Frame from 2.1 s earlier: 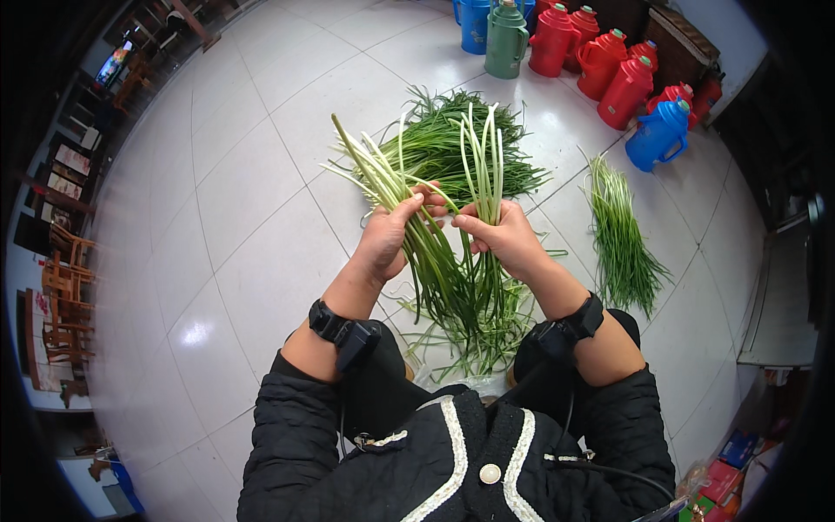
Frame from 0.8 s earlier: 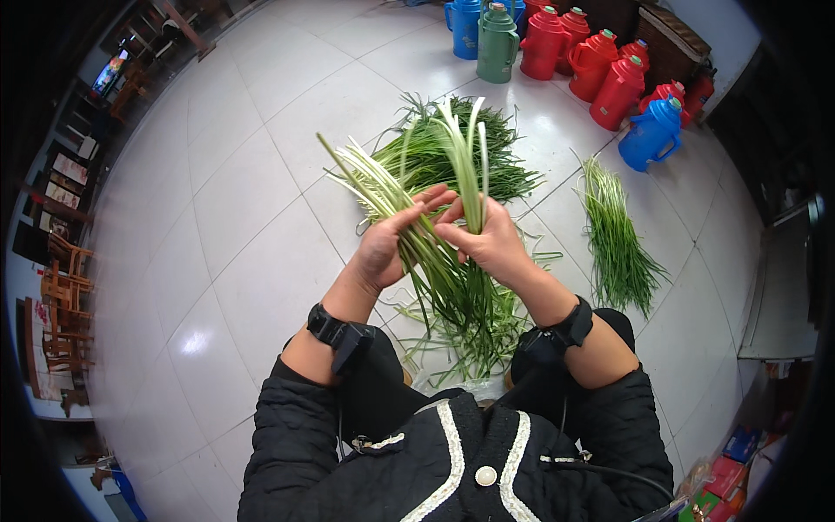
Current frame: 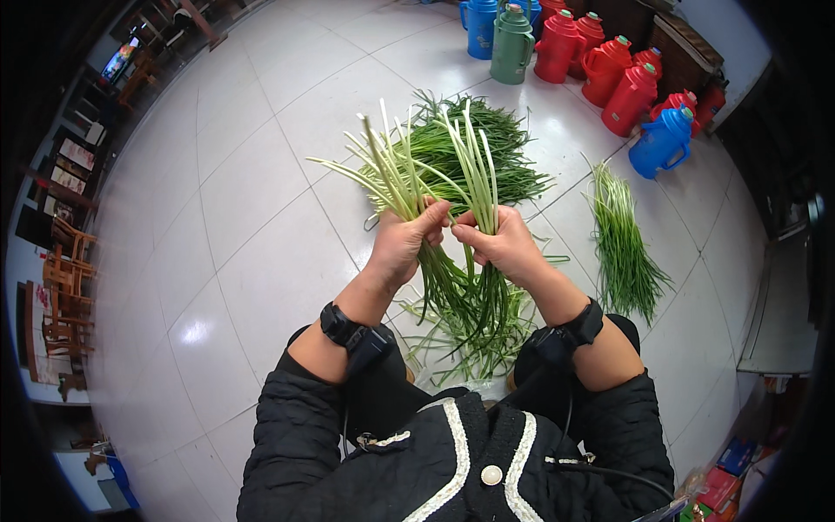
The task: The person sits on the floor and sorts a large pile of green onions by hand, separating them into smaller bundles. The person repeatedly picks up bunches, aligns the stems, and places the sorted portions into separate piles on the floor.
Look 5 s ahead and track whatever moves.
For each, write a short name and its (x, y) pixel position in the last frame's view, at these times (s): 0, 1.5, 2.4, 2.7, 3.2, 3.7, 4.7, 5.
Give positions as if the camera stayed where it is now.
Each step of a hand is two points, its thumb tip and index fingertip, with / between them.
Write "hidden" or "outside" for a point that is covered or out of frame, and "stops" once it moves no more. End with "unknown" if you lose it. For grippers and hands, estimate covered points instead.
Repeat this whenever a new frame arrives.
loose bunch of green onions: (416, 224) (405, 216) (424, 231) (409, 231) (400, 222) (393, 216) (416, 223) (415, 222)
aligned bunch of green onions: (487, 224) (501, 231) (477, 226) (501, 219) (489, 227) (512, 216) (486, 222) (487, 222)
left hand: (443, 201)/(440, 205) (430, 198)/(430, 211) (427, 192)/(453, 185) (426, 192)/(438, 194) (418, 187)/(416, 190) (371, 165)/(409, 167) (444, 206)/(445, 208) (444, 210)/(445, 213)
right hand: (454, 229)/(458, 231) (472, 238)/(475, 240) (448, 232)/(449, 226) (473, 206)/(469, 205) (459, 234)/(460, 230) (490, 206)/(482, 214) (456, 221)/(454, 219) (459, 218)/(457, 222)

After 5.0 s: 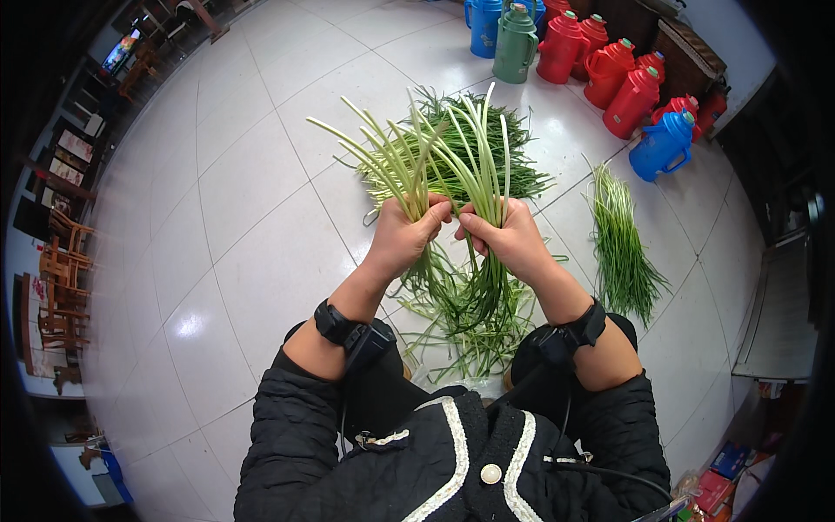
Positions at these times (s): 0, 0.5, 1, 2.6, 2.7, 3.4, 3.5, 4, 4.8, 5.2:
loose bunch of green onions: (417, 217) (421, 219) (417, 216) (408, 222) (409, 222) (390, 213) (382, 213) (422, 226) (418, 221) (387, 211)
left hand: (448, 206)/(448, 208) (453, 210)/(453, 214) (449, 209)/(450, 216) (437, 199)/(441, 200) (438, 198)/(441, 199) (408, 184)/(408, 186) (393, 176)/(395, 183) (424, 186)/(451, 179) (446, 201)/(453, 205) (403, 175)/(405, 179)
right hand: (463, 214)/(461, 218) (460, 223)/(463, 226) (467, 218)/(466, 221) (469, 224)/(470, 226) (470, 223)/(470, 226) (478, 219)/(474, 214) (483, 215)/(478, 211) (462, 219)/(460, 211) (471, 207)/(469, 209) (469, 234)/(469, 233)

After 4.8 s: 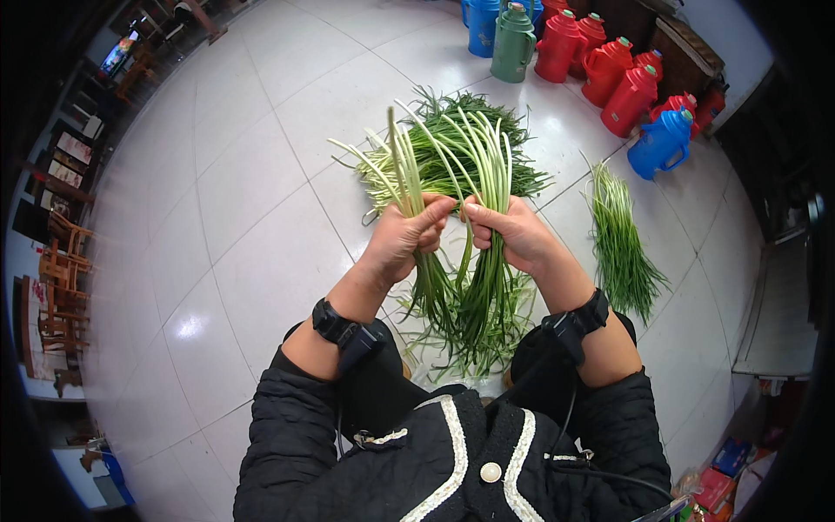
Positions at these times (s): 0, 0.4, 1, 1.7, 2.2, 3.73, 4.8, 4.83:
loose bunch of green onions: (416, 221) (386, 211) (378, 206) (412, 224) (411, 225) (307, 203) (329, 201) (332, 204)
aligned bunch of green onions: (496, 219) (492, 224) (509, 213) (493, 214) (489, 222) (537, 218) (520, 219) (523, 218)
left hand: (444, 201)/(451, 205) (401, 175)/(403, 179) (363, 160)/(395, 155) (412, 177)/(443, 171) (441, 199)/(441, 200) (286, 165)/(295, 171) (310, 150)/(315, 157) (315, 150)/(327, 158)
right hand: (469, 207)/(467, 209) (467, 233)/(468, 232) (490, 210)/(480, 211) (461, 212)/(457, 210) (456, 230)/(458, 225) (509, 212)/(511, 213) (492, 231)/(498, 233) (494, 226)/(498, 227)

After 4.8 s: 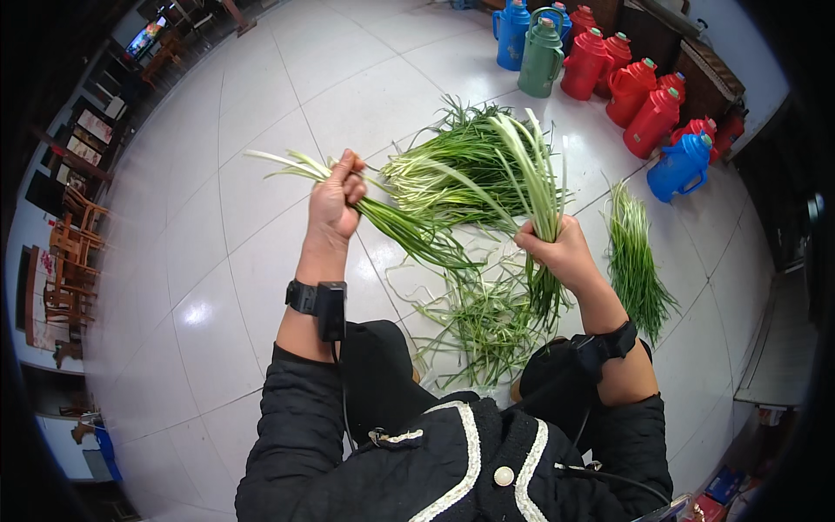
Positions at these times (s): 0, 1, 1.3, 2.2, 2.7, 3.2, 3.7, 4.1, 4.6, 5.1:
loose bunch of green onions: (361, 202) (429, 224) (437, 223) (447, 229) (448, 232) (443, 227) (441, 225) (440, 224) (442, 225) (355, 189)
aligned bunch of green onions: (547, 231) (520, 229) (511, 230) (505, 231) (522, 224) (511, 231) (513, 231) (516, 230) (515, 231) (527, 234)
left hand: (348, 148)/(360, 157) (446, 195)/(459, 188) (465, 202)/(464, 207) (451, 191)/(485, 184) (484, 229)/(482, 230) (475, 215)/(474, 228) (475, 218)/(475, 225) (473, 217)/(472, 225) (474, 227)/(471, 229) (371, 172)/(370, 171)
right hand: (518, 237)/(522, 238) (495, 221)/(491, 218) (480, 230)/(482, 234) (476, 231)/(476, 213) (496, 210)/(497, 206) (480, 237)/(486, 231) (482, 233)/(484, 229) (486, 233)/(488, 227) (487, 234)/(487, 228) (504, 242)/(503, 234)

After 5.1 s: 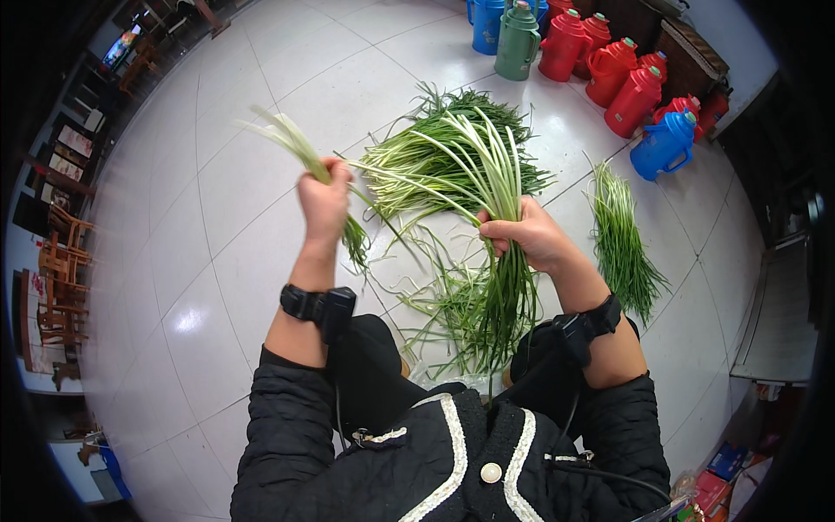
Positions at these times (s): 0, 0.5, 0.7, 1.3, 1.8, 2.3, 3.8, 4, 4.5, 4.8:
loose bunch of green onions: (327, 184) (418, 218) (418, 214) (416, 214) (400, 209) (319, 200) (420, 222) (424, 225) (406, 219) (388, 212)
aligned bunch of green onions: (506, 219) (496, 226) (494, 222) (487, 222) (494, 223) (534, 219) (495, 218) (495, 218) (487, 222) (486, 224)
left hand: (342, 165)/(342, 165) (453, 205)/(455, 205) (456, 202)/(455, 211) (448, 197)/(445, 204) (429, 190)/(431, 195) (289, 149)/(294, 155) (457, 225)/(452, 226) (464, 231)/(454, 231) (431, 195)/(437, 206) (405, 182)/(416, 187)
right hand: (482, 228)/(481, 220) (470, 233)/(470, 228) (462, 230)/(467, 227) (454, 235)/(465, 232) (463, 235)/(475, 234) (508, 231)/(518, 229) (468, 208)/(467, 203) (469, 207)/(469, 203) (450, 232)/(455, 220) (452, 234)/(456, 223)

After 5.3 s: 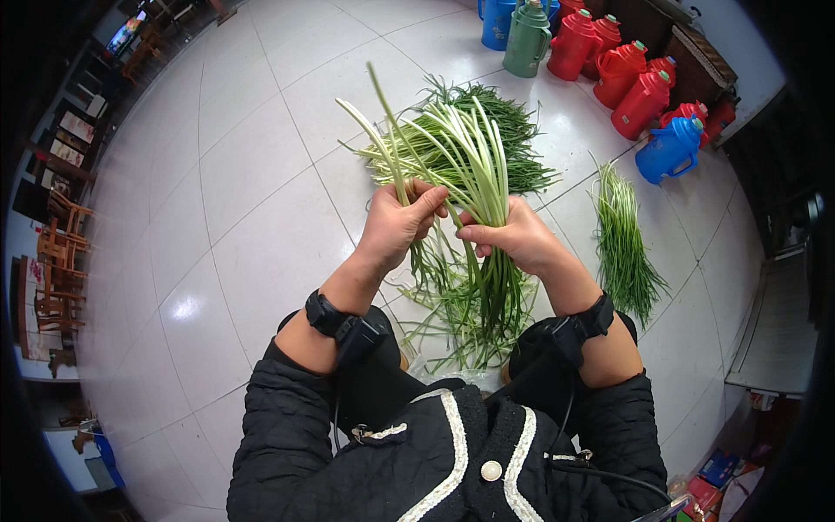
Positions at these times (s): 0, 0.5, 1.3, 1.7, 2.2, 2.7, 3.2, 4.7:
loose bunch of green onions: (406, 205) (413, 208) (412, 210) (411, 210) (403, 216) (343, 202) (415, 209) (404, 202)
aligned bunch of green onions: (494, 221) (496, 220) (496, 221) (498, 220) (504, 218) (538, 214) (501, 219) (509, 220)
left hand: (442, 186)/(439, 201) (454, 205)/(447, 220) (455, 209)/(450, 220) (452, 210)/(449, 216) (423, 199)/(425, 199) (332, 157)/(329, 165) (446, 185)/(446, 193) (421, 180)/(432, 192)
right hand: (461, 233)/(463, 222) (466, 234)/(466, 220) (465, 237)/(470, 224) (466, 227)/(469, 219) (474, 229)/(476, 215) (510, 218)/(511, 207) (469, 230)/(475, 222) (479, 229)/(484, 224)

